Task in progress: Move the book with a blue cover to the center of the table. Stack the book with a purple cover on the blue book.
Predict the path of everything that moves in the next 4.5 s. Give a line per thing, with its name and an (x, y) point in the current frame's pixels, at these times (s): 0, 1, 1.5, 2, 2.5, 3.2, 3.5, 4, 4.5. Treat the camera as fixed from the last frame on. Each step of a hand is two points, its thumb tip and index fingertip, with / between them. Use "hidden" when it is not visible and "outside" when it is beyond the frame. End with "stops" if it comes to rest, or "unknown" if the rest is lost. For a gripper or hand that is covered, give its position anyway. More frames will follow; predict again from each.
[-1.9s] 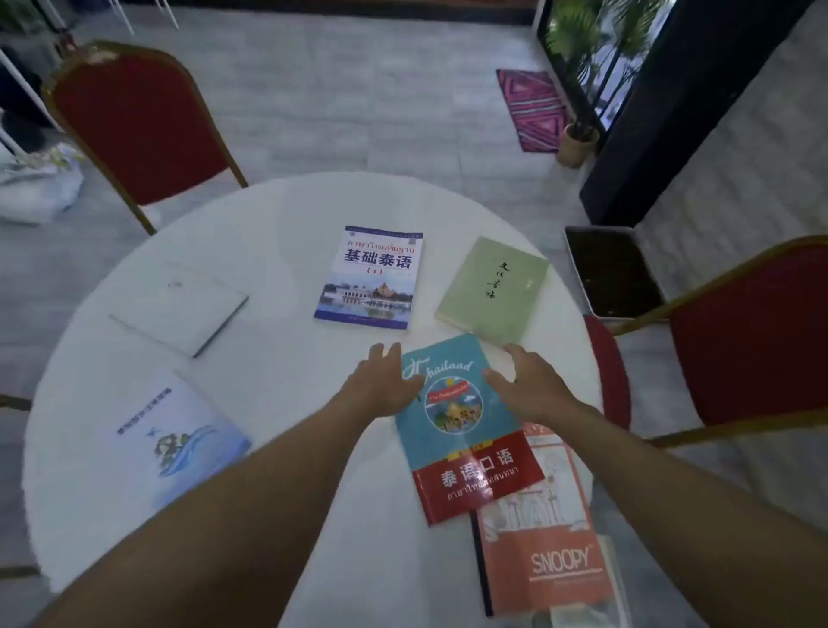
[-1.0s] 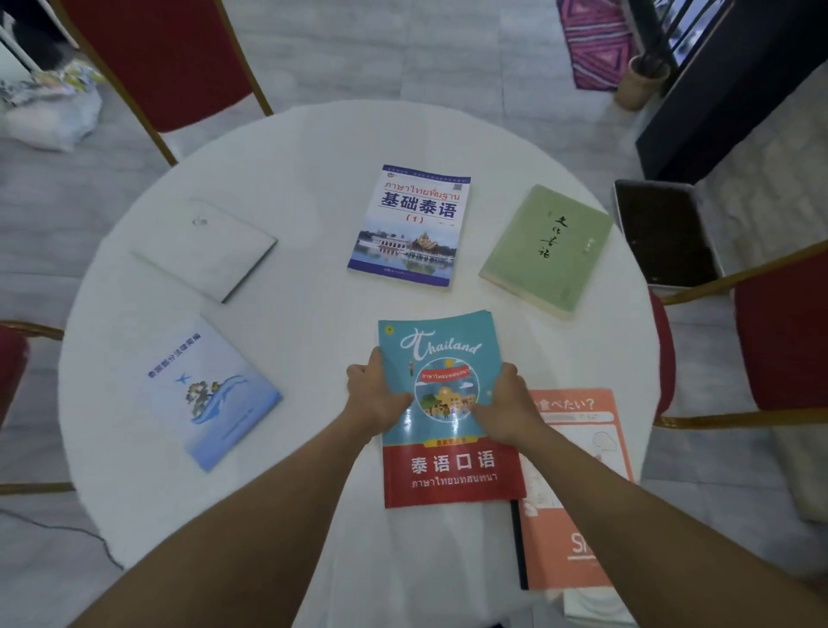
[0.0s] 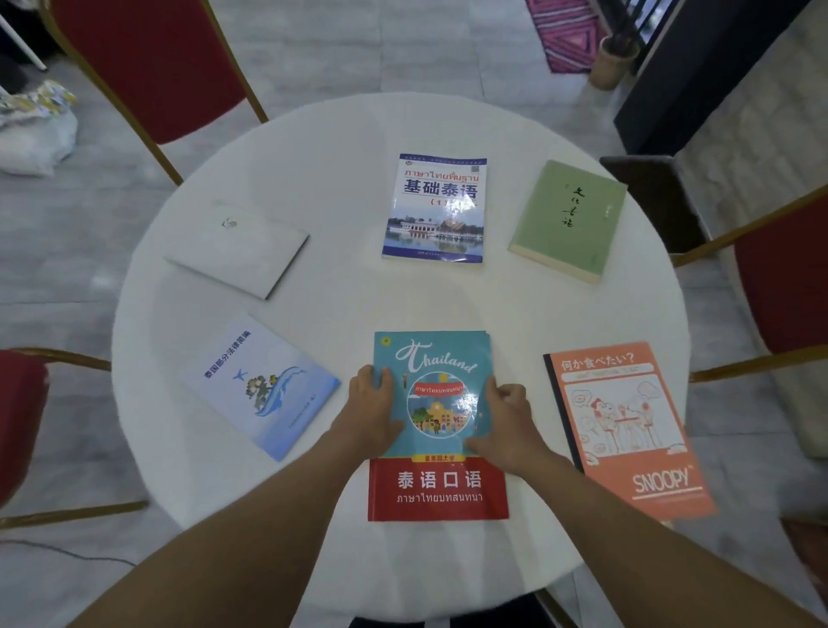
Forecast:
teal and red Thailand book: (437, 423) (430, 482) (430, 482) (430, 482) (430, 482) (430, 482) (430, 482) hidden hidden
purple and white Thai textbook: (437, 207) (442, 205) (447, 197) (444, 252) (440, 364) (437, 415) (437, 424) stops
left hand: (405, 416)/(384, 363) (414, 255)/(396, 234) (417, 221)/(406, 210) (412, 275)/(395, 249) (404, 388)/(394, 359) (412, 436)/(376, 386) (411, 444)/(383, 393) (410, 448)/(380, 393) (437, 431)/(414, 368)
right hand: (461, 441)/(486, 374) (457, 261)/(477, 244) (461, 246)/(479, 244) (464, 291)/(471, 277) (461, 398)/(478, 370) (455, 441)/(490, 398) (456, 432)/(484, 405) (458, 437)/(487, 413) (478, 423)/(499, 409)

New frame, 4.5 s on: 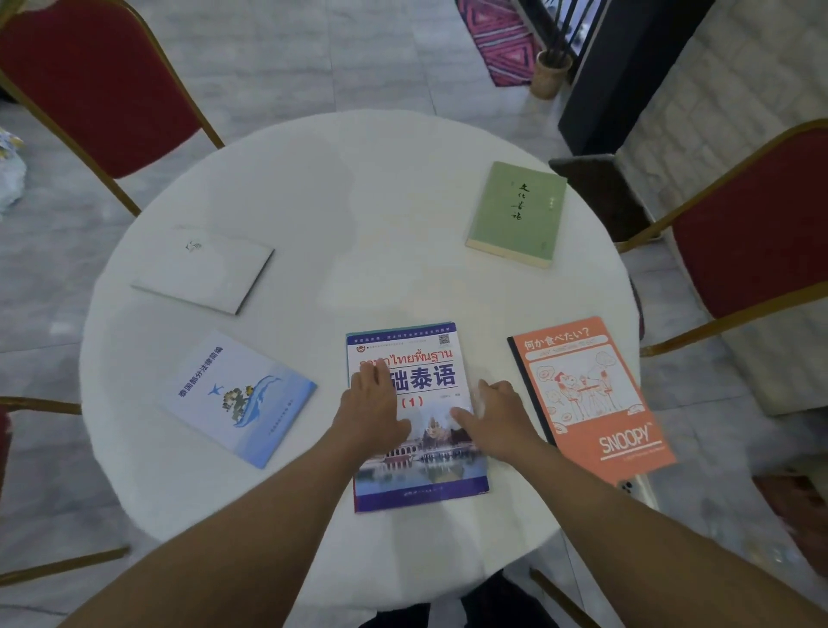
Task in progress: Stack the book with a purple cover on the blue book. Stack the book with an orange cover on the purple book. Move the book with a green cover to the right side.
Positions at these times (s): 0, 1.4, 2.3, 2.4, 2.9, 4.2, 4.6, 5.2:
purple and white Thai textbook: (414, 414) (423, 501) (423, 501) (423, 501) hidden hidden hidden hidden
orange Snoopy notebook: (587, 399) (568, 390) (417, 410) (418, 411) (415, 414) (418, 416) (420, 405) (420, 405)
left hand: (413, 418)/(385, 362) (544, 397)/(524, 368) (376, 418)/(361, 399) (375, 418)/(358, 397) (377, 419)/(356, 398) (386, 402)/(364, 356) (438, 316)/(419, 282) (498, 241)/(479, 231)
right hand: (451, 406)/(470, 392) (593, 414)/(617, 369) (442, 431)/(467, 390) (442, 435)/(466, 397) (435, 437)/(462, 384) (446, 413)/(469, 383) (496, 333)/(529, 306) (535, 256)/(546, 247)

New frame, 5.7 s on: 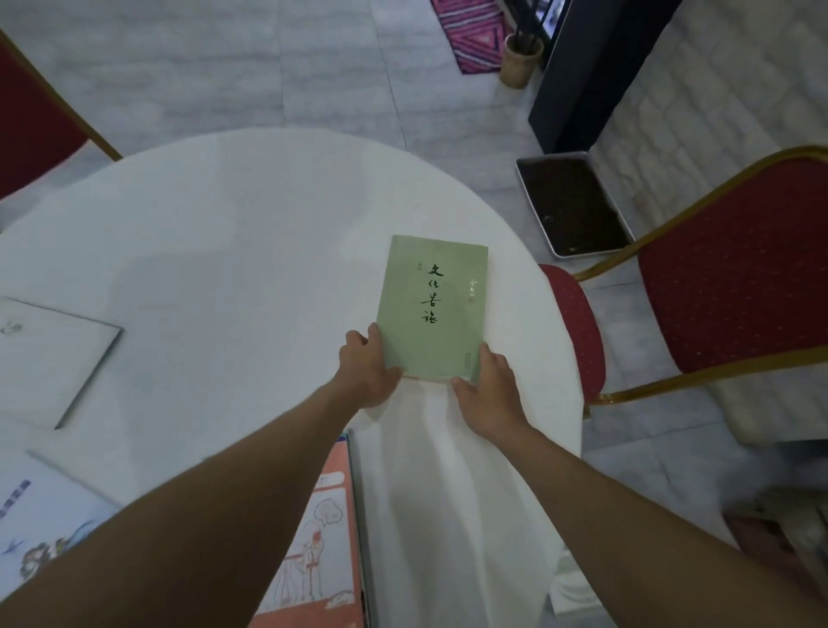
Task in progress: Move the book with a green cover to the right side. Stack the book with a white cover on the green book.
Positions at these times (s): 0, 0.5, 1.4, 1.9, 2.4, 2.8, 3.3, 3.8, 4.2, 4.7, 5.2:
green book: (433, 307) (432, 326) (430, 287) stops
white book: (39, 359) (39, 359) (39, 359) (41, 359) (75, 359) (134, 363) (235, 332) (400, 333) (427, 335) (428, 335) (448, 323)
left hand: (399, 368)/(376, 334) (359, 394)/(344, 356) (59, 486)/(26, 464) (3, 410)/outside (23, 404)/(10, 407) (64, 406)/(45, 390) (152, 369)/(148, 346) (352, 354)/(343, 331) (392, 353)/(375, 330) (394, 352)/(368, 316) (298, 377)/(276, 338)
right hand: (456, 380)/(475, 354) (433, 394)/(455, 371) (171, 423)/(201, 371) (76, 369)/(103, 323) (90, 382)/(123, 341) (123, 406)/(188, 359) (254, 349)/(273, 335) (423, 357)/(436, 349) (456, 358)/(465, 360) (455, 355)/(473, 343) (363, 359)/(392, 320)

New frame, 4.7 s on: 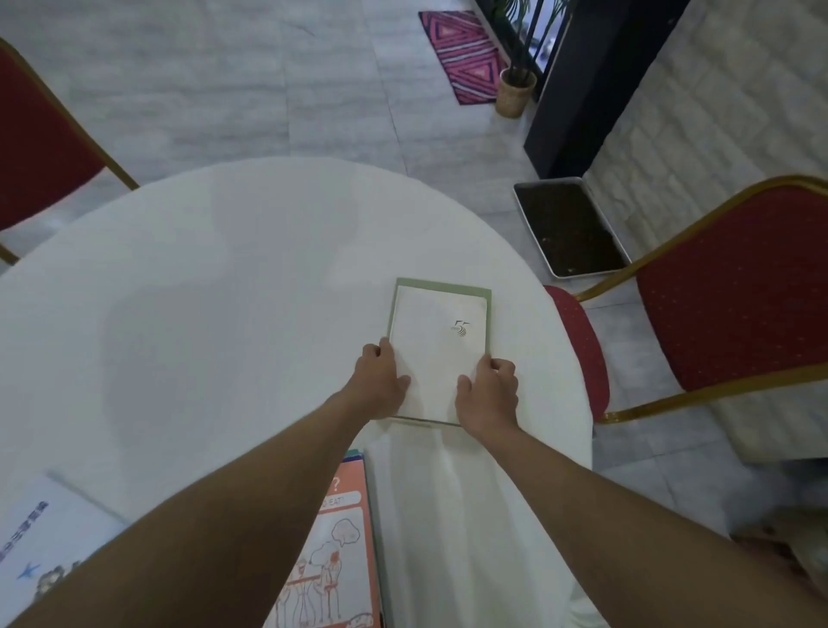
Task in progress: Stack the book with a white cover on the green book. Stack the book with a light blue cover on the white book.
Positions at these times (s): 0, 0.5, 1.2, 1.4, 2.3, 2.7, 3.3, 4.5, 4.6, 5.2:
white book: (437, 355) (457, 343) (457, 343) (457, 343) (457, 343) (457, 343) (457, 343) hidden hidden hidden
light blue illustrated booklet: (49, 557) (49, 557) (49, 557) (44, 589) (95, 465) (271, 387) (431, 351) (430, 366) stops
left hand: (407, 372)/(381, 337) (316, 396)/(293, 358) (42, 604)/outside outside (52, 492)/(32, 458) (227, 398)/(204, 348) (386, 354)/(382, 316) (276, 475)/(253, 448) (255, 510)/(228, 487) (244, 538)/(240, 533)
right hand: (466, 374)/(484, 362) (379, 379)/(405, 340) (129, 521)/(160, 459) (119, 570)/(137, 518) (155, 468)/(179, 434) (314, 404)/(325, 380) (460, 376)/(461, 356) (358, 471)/(389, 438) (343, 500)/(380, 474) (331, 558)/(373, 515)

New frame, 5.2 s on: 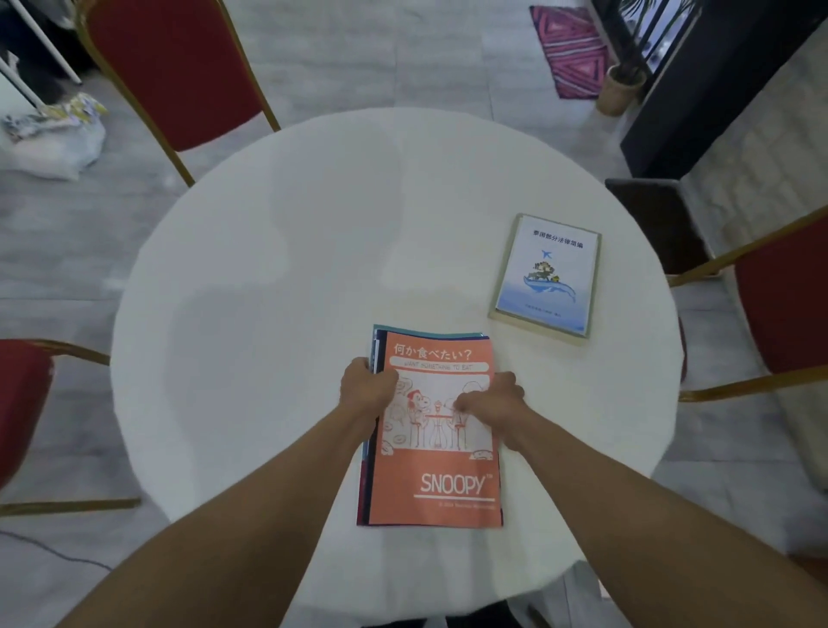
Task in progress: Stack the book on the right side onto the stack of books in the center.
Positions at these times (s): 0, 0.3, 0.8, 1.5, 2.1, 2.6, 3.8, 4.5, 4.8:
teal and red Thailand book: (432, 333) (426, 275) (434, 256) (437, 255) (435, 264) (436, 265) (432, 227) (417, 195) (413, 191)
purple and white Thai textbook: hidden (426, 282) (433, 271) (436, 267) (434, 278) (434, 279) (435, 235) hidden hidden
orange Snoopy notebook: (433, 426) (428, 371) (435, 329) (434, 330) (432, 336) (431, 338) (430, 331) (422, 255) (418, 252)
left hand: (393, 371)/(386, 371) (377, 310)/(367, 306) (374, 314)/(380, 280) (378, 313)/(375, 290) (381, 322)/(379, 293) (379, 328)/(377, 298) (379, 321)/(375, 305) (377, 244)/(378, 248) (382, 246)/(369, 240)
right hand: (454, 404)/(484, 387) (456, 340)/(482, 312) (469, 329)/(485, 307) (478, 341)/(487, 319) (479, 344)/(484, 330) (483, 352)/(484, 334) (476, 341)/(471, 313) (461, 249)/(452, 251) (457, 247)/(461, 256)

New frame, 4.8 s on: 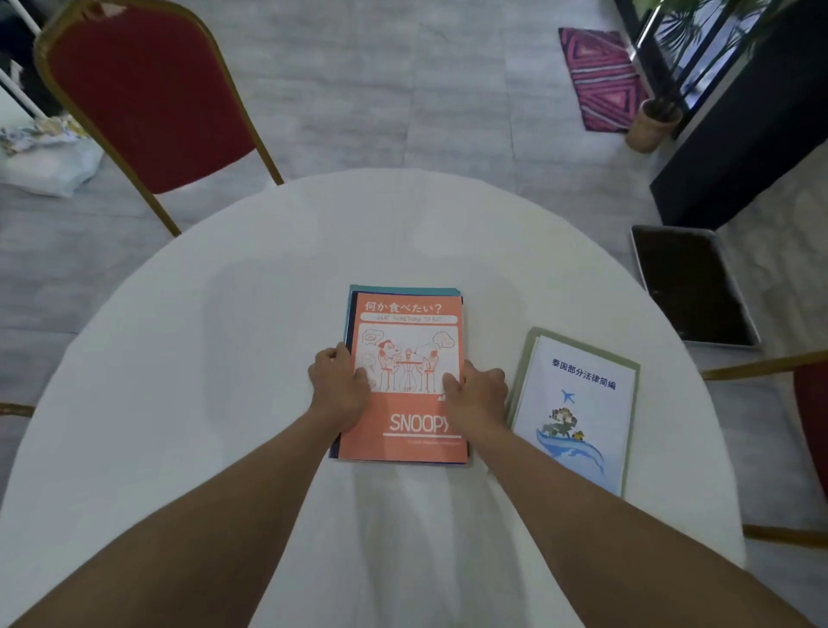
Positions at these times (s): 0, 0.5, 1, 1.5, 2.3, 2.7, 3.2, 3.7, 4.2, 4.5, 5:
green book: (582, 344) (582, 344) (588, 349) (579, 347) (614, 332) (617, 366) (618, 387) (623, 383) (627, 386) (623, 388) (629, 391)
white book: hidden hidden hidden hidden hidden (627, 393) (624, 414) (634, 413) (637, 416) stops
light blue illustrated booklet: (573, 418) (573, 418) (566, 424) (558, 422) (598, 421) (597, 441) (599, 447) (604, 452) stops
left hand: (359, 364)/(346, 350) (372, 363)/(340, 334) (523, 400)/(495, 391) (539, 415)/(510, 408) (567, 423)/(561, 380) (565, 449)/(575, 388) (562, 447)/(570, 395) (570, 449)/(585, 386) (576, 447)/(585, 388) (568, 445)/(583, 390) (568, 443)/(581, 394)
right hand: (454, 372)/(459, 378) (456, 371)/(467, 374) (584, 415)/(623, 406) (588, 429)/(615, 438) (636, 439)/(672, 406) (632, 466)/(671, 435) (635, 471)/(667, 444) (640, 475)/(687, 437) (646, 476)/(689, 443) (649, 480)/(680, 447) (648, 481)/(674, 452)

